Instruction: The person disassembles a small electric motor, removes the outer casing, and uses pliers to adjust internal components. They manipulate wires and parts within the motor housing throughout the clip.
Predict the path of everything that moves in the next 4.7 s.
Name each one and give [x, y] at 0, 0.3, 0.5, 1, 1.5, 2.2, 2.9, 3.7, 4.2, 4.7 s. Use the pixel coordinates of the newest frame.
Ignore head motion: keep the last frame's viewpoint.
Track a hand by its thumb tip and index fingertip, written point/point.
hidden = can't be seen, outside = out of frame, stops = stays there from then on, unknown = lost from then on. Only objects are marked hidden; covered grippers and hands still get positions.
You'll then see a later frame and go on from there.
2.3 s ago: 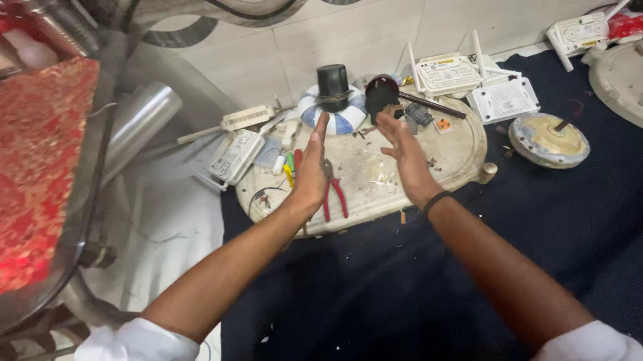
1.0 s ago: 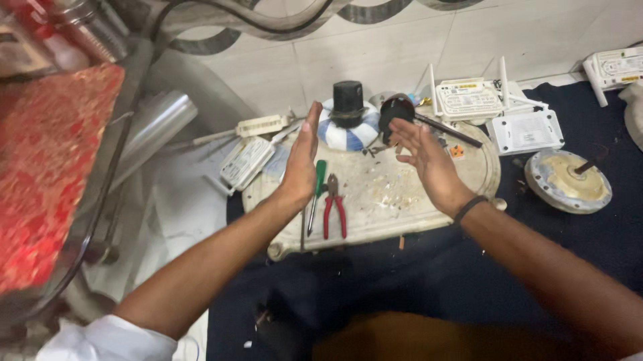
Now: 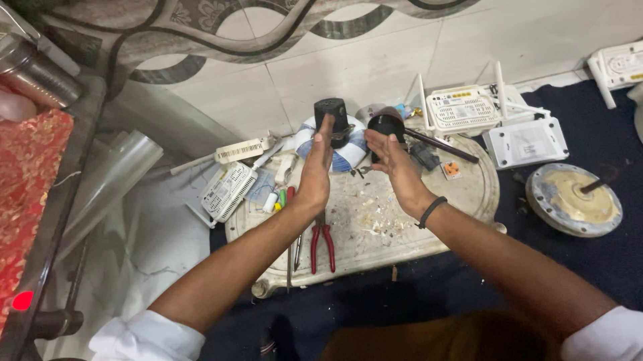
left hand: [316, 134]/[329, 115] [304, 128]/[318, 107] [305, 129]/[321, 104] [314, 169]/[319, 148] [330, 157]/[334, 140] [362, 180]/[350, 170] [339, 181]/[342, 179] [338, 164]/[341, 162] [335, 164]/[337, 161] [330, 157]/[334, 154]
right hand: [393, 137]/[368, 133] [407, 144]/[380, 140] [416, 147]/[388, 140] [409, 156]/[383, 149] [410, 146]/[385, 143] [397, 160]/[381, 160] [394, 162]/[380, 164] [388, 177]/[373, 179] [390, 137]/[377, 143] [380, 137]/[367, 140]

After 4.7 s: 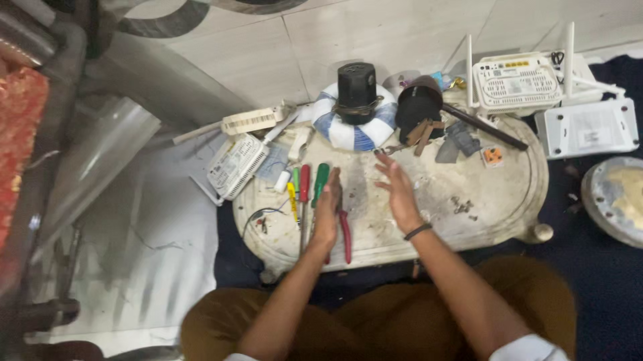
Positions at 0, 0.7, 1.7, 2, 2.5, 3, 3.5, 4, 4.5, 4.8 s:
black plastic motor casing: [357, 85] [357, 85] [313, 93] [318, 97] [336, 161] [330, 190] [316, 191] [314, 194] [320, 196] [322, 195]
small electric motor body: [357, 111] [357, 111] [321, 128] [325, 136] [334, 191] [328, 214] [315, 212] [317, 210] [323, 213] hidden
left hand: [325, 184]/[335, 170] [321, 176]/[309, 158] [321, 141]/[329, 152] [332, 152]/[333, 158] [342, 198]/[338, 201] [335, 215]/[332, 217] [336, 224]/[302, 188] [351, 224]/[323, 184] stops
right hand: [396, 164]/[380, 156] [363, 162]/[360, 152] [340, 147]/[336, 152] [343, 157]/[338, 160] [349, 205]/[343, 206] [338, 227]/[348, 227] [331, 222]/[358, 168] [336, 208]/[351, 179] [353, 198]/[353, 181] [352, 201]/[353, 184]

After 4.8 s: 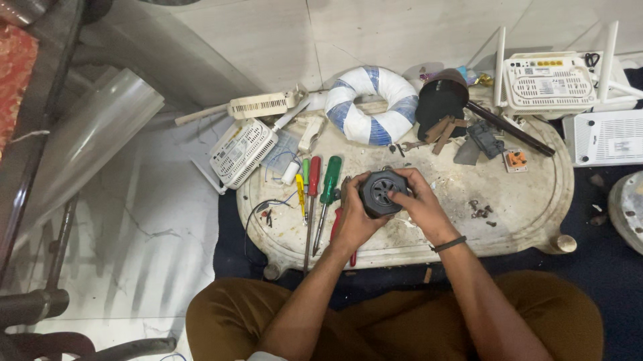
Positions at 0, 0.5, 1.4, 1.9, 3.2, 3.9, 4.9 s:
black plastic motor casing: [384, 192] [383, 192] [412, 162] [435, 158] [433, 158] [427, 153] [410, 163]
left hand: [393, 215]/[365, 175] [393, 214]/[360, 173] [385, 212]/[349, 163] [386, 215]/[355, 167] [384, 215]/[365, 181] [383, 214]/[366, 179] [376, 191]/[366, 183]
right hand: [390, 194]/[391, 175] [383, 192]/[389, 175] [424, 167]/[434, 140] [478, 158]/[438, 142] [474, 159]/[435, 145] [445, 159]/[451, 151] [417, 169]/[433, 149]

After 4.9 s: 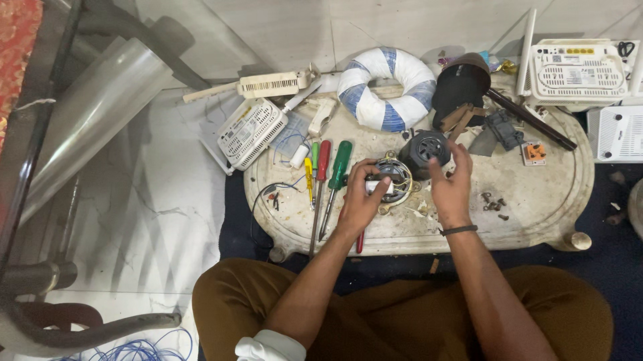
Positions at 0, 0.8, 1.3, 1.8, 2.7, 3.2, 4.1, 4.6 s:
white cylindrical capacitor: [377, 187] [381, 189] [384, 187] [398, 176] [413, 179] [421, 181] [425, 176] [417, 167]
left hand: [388, 181]/[378, 172] [377, 178]/[373, 176] [371, 177]/[375, 174] [372, 178]/[374, 168] [395, 207]/[382, 190] [390, 203]/[377, 178] [384, 196]/[381, 176] [382, 194]/[378, 175]
right hand: [431, 160]/[448, 140] [395, 178]/[397, 170] [375, 204]/[392, 164] [396, 189]/[401, 156] [394, 189]/[399, 162] [399, 177]/[404, 169] [409, 169]/[409, 160] [411, 169]/[413, 150]

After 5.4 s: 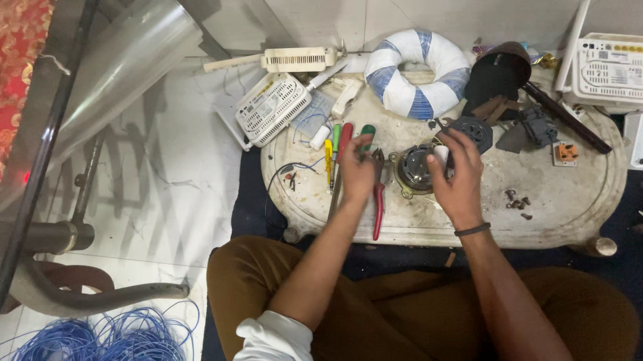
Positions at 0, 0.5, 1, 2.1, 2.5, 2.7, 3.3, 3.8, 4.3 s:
green-handled screwdriver: [365, 143] [365, 143] [365, 143] [378, 164] [384, 161] [384, 161] [370, 156] [377, 155] [377, 155]
white cylindrical capacitor: [440, 158] hidden hidden [450, 161] [453, 156] [450, 158] [428, 170] [441, 160] [437, 167]
left hand: [370, 162]/[369, 138] [371, 170]/[367, 155] [379, 181]/[367, 179] [417, 200]/[397, 162] [407, 189]/[393, 154] [421, 190]/[400, 147] [382, 170]/[387, 153] [377, 170]/[380, 149] [395, 162]/[395, 147]
right hand: [430, 157]/[441, 137] [404, 183]/[406, 165] [408, 187]/[403, 165] [437, 163]/[437, 137] [436, 164]/[450, 132] [431, 169]/[443, 136] [411, 182]/[419, 149] [435, 161]/[438, 138] [436, 171]/[433, 155]

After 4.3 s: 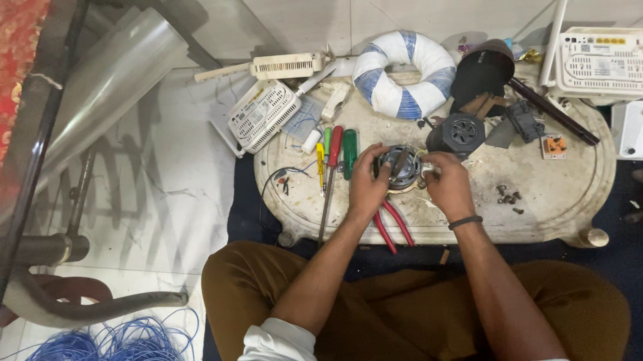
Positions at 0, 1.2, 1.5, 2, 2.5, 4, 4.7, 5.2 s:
red-handled pliers: [388, 213] [388, 213] [388, 213] [388, 213] [388, 213] [390, 226] [449, 158] [442, 156]
left hand: [386, 165]/[386, 151] [380, 166]/[383, 146] [379, 164]/[381, 145] [381, 166]/[387, 150] [384, 167]/[388, 148] [362, 154]/[365, 145] [398, 168]/[389, 144] [406, 189]/[382, 140]
right hand: [426, 173]/[422, 157] [409, 185]/[413, 180] [407, 184]/[410, 178] [412, 166]/[412, 150] [417, 164]/[417, 154] [391, 222]/[396, 229] [441, 176]/[440, 174] [434, 173]/[423, 160]

